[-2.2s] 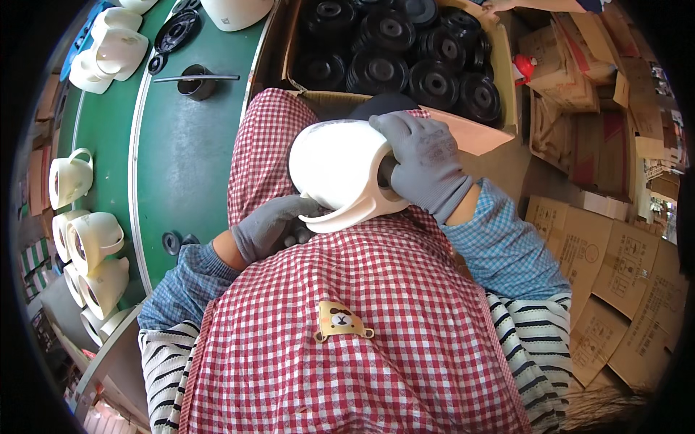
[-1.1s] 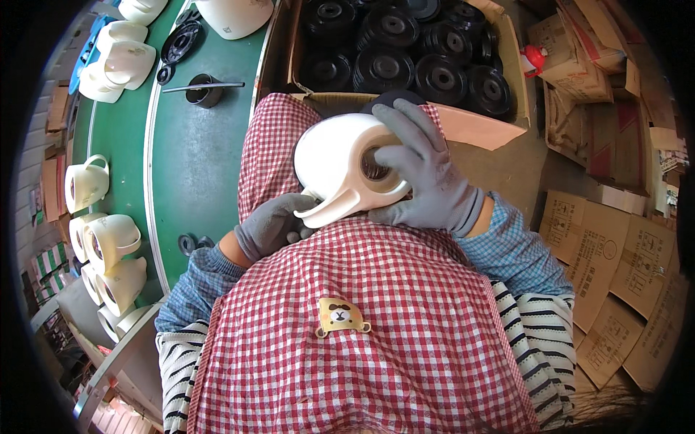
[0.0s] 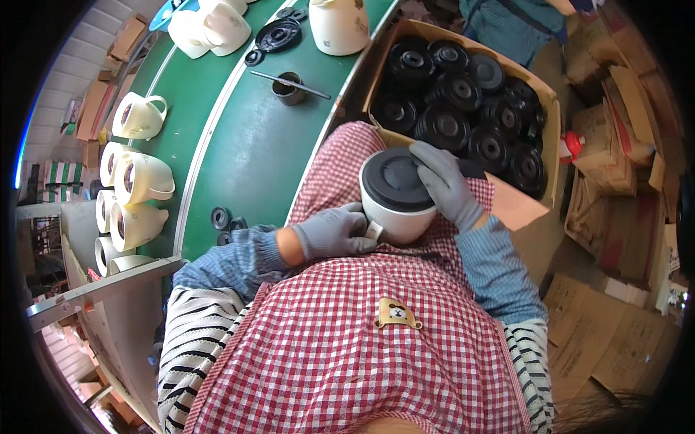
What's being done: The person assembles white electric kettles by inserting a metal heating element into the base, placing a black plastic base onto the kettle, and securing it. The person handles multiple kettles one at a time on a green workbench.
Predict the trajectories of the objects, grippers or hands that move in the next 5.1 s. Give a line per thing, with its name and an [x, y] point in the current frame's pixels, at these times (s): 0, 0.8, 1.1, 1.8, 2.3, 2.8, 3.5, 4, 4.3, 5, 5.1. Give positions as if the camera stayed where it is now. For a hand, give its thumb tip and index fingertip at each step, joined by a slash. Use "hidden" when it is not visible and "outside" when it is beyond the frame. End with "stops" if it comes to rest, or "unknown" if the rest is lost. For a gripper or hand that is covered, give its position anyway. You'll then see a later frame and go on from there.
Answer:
white kettle with black base: [397, 197] [404, 183] [404, 183] [404, 183] [404, 183] [404, 183] [404, 183] [404, 183] [408, 171] [209, 102] [201, 97]
metal socket tool with T-handle: [289, 88] [409, 142] [409, 140] [405, 138] [409, 120] [412, 127] [413, 148] [418, 136] [451, 109] [307, 102] [302, 103]
left hand: [370, 233]/[371, 212] [377, 135]/[383, 127] [386, 124]/[395, 120] [420, 117]/[430, 108] [468, 225]/[460, 208] [387, 150]/[389, 148] [368, 155]/[407, 139] [374, 110]/[391, 83] [375, 207]/[396, 199] [220, 141]/[211, 136] [216, 130]/[208, 127]
right hand: [422, 169]/[418, 146] [441, 151]/[433, 134] [437, 149]/[439, 142] [428, 133]/[392, 107] [416, 93]/[388, 84] [426, 169]/[431, 147] [425, 176]/[416, 138] [438, 163]/[432, 119] [458, 130]/[458, 116] [329, 120]/[332, 83] [348, 110]/[350, 70]

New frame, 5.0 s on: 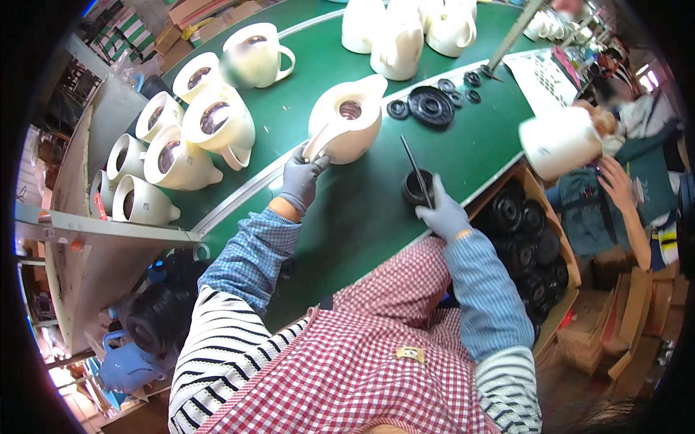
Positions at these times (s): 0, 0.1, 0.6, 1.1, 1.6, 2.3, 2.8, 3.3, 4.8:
white kettle with black base: [347, 119] [339, 104] [346, 55] [359, 50] stops
white kettle with feather print: [256, 56] [256, 56] [256, 56] [253, 50] [273, 48] [496, 335] [417, 297] hidden [343, 231]
stack of black plastic bases: [481, 260] [481, 260] [481, 260] [481, 260] [481, 260] [481, 260] [481, 260] [479, 275] [456, 175]
left hand: [327, 157]/[318, 142] [326, 140]/[318, 128] [349, 73]/[339, 71] [283, 42]/[260, 29] [269, 58]/[259, 48] [418, 281]/[436, 266] unknown
right hand: [420, 208]/[438, 177] [441, 215]/[462, 182] [484, 283]/[493, 271] [477, 282]/[483, 269] [480, 275]/[488, 255] [536, 359]/[529, 325] [469, 324]/[465, 279] [487, 277]/[476, 247] [505, 212]/[499, 195]

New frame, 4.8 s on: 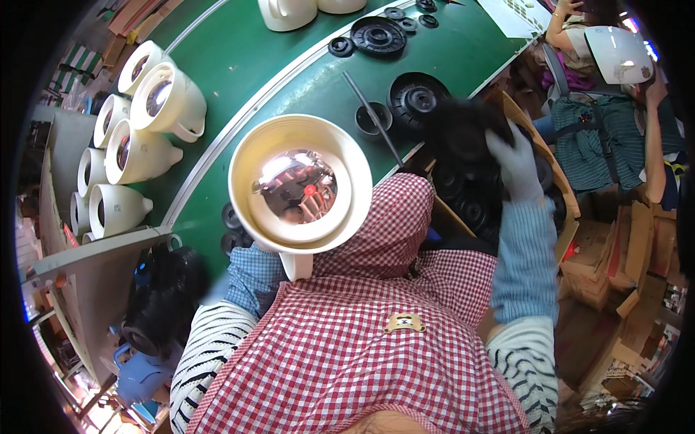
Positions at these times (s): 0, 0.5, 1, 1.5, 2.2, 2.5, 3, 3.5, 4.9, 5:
white kettle with feather print: [300, 187] [321, 193] [361, 226] [373, 235] [377, 241] [380, 230] [408, 230] [411, 254] [423, 253] [432, 294]
round black plastic kettle base: [467, 136] [401, 304] [451, 275] [454, 277] [460, 290] [462, 276] [486, 274] [481, 303] hidden hidden
left hand: [298, 188]/[324, 176] [304, 189]/[343, 184] [339, 201]/[377, 209] [348, 205]/[387, 217] [342, 198]/[380, 212] [322, 176]/[375, 199] [343, 157]/[382, 172] [356, 175]/[396, 196] [432, 228]/[442, 203] [443, 272]/[452, 237]
right hand: [485, 137]/[475, 118] [412, 331]/[378, 272] [447, 335]/[466, 232] [431, 328]/[463, 239] [440, 345]/[472, 260] [469, 308]/[477, 223] [491, 304]/[492, 226] [469, 343]/[508, 246] [490, 279]/[521, 231] [467, 276]/[493, 239]

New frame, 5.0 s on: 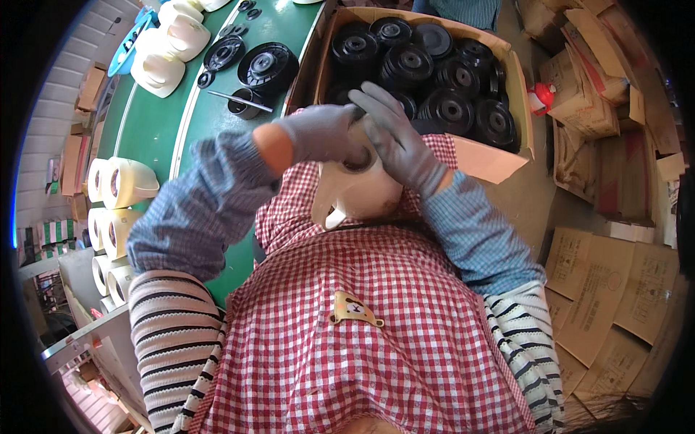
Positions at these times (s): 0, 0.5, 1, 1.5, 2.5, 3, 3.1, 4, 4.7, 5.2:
white kettle with feather print: [361, 182] [354, 168] [364, 170] [354, 163] [352, 165] [352, 176] [350, 178] [363, 169] [351, 179] [353, 178]
round black plastic kettle base: hidden hidden hidden hidden [379, 144] [369, 170] [369, 170] [393, 161] [367, 171] [368, 180]
left hand: [359, 157]/[349, 127] [353, 212]/[350, 149] [353, 206]/[359, 169] [307, 203]/[305, 188] [321, 158]/[322, 164] [381, 130]/[393, 126] [384, 122]/[391, 124] [359, 118]/[377, 113] [387, 119]/[391, 122] [383, 124]/[384, 124]
right hand: [355, 134]/[355, 89] [370, 211]/[362, 153] [366, 202]/[368, 168] [380, 212]/[373, 105] [389, 139]/[373, 105] [374, 185]/[333, 136] [365, 187]/[328, 140] [367, 122]/[330, 71] [357, 190]/[324, 148] [380, 189]/[334, 150]

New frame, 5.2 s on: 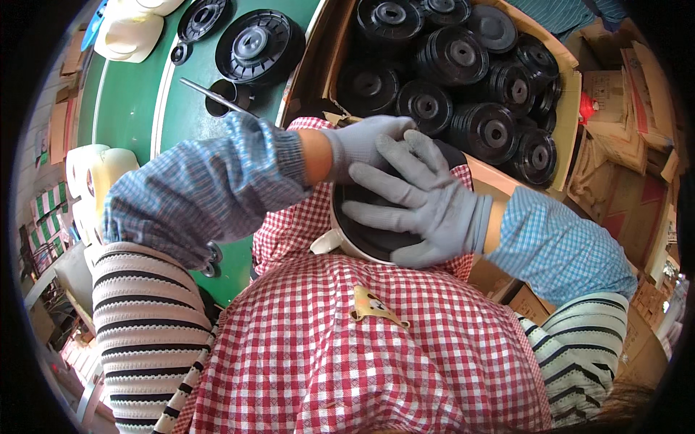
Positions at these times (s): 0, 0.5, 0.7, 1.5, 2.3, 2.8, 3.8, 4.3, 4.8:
white kettle with feather print: [364, 226] [386, 209] [386, 217] [380, 218] [376, 233] stops
round black plastic kettle base: [380, 215] [410, 183] [414, 189] [406, 175] [393, 174] [401, 183] [402, 192] [403, 200] [404, 201]
left hand: [414, 159]/[414, 151] [374, 151]/[393, 136] [388, 150]/[411, 132] [347, 118]/[376, 107] [253, 62]/[318, 56] [357, 231]/[396, 138] [368, 138]/[399, 159] [367, 162]/[395, 172] [370, 158]/[398, 169]
right hand: [392, 259]/[347, 214] [387, 193]/[350, 70] [316, 211]/[289, 142] unknown

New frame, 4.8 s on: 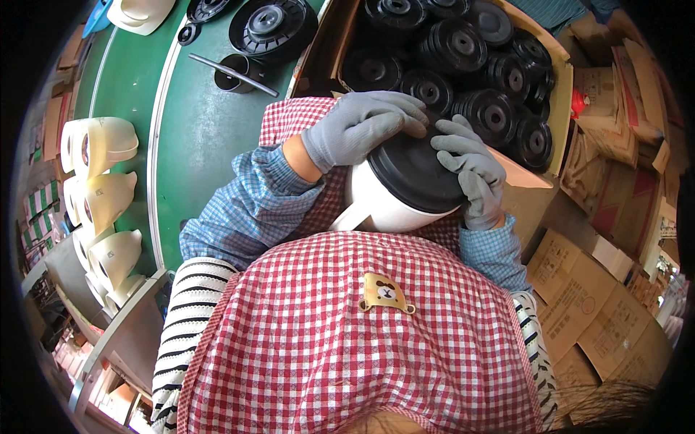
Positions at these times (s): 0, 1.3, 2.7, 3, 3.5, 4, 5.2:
white kettle with feather print: [393, 200] [393, 200] [345, 213] [388, 197] [383, 190] [382, 189] [323, 131]
round black plastic kettle base: [419, 169] [404, 167] [428, 155] [398, 178] [385, 180] [385, 181] [442, 209]
left hand: [395, 116]/[417, 133] [384, 146]/[404, 143] [461, 128]/[447, 120] [429, 139]/[442, 136] [433, 132]/[442, 130] [436, 111]/[441, 127] [229, 160]/[279, 126]
right hand: [462, 171]/[436, 161] [437, 165]/[423, 136] [356, 228]/[323, 168] [429, 188]/[404, 136] [407, 210]/[371, 161] [423, 209]/[378, 159] [437, 242]/[448, 128]

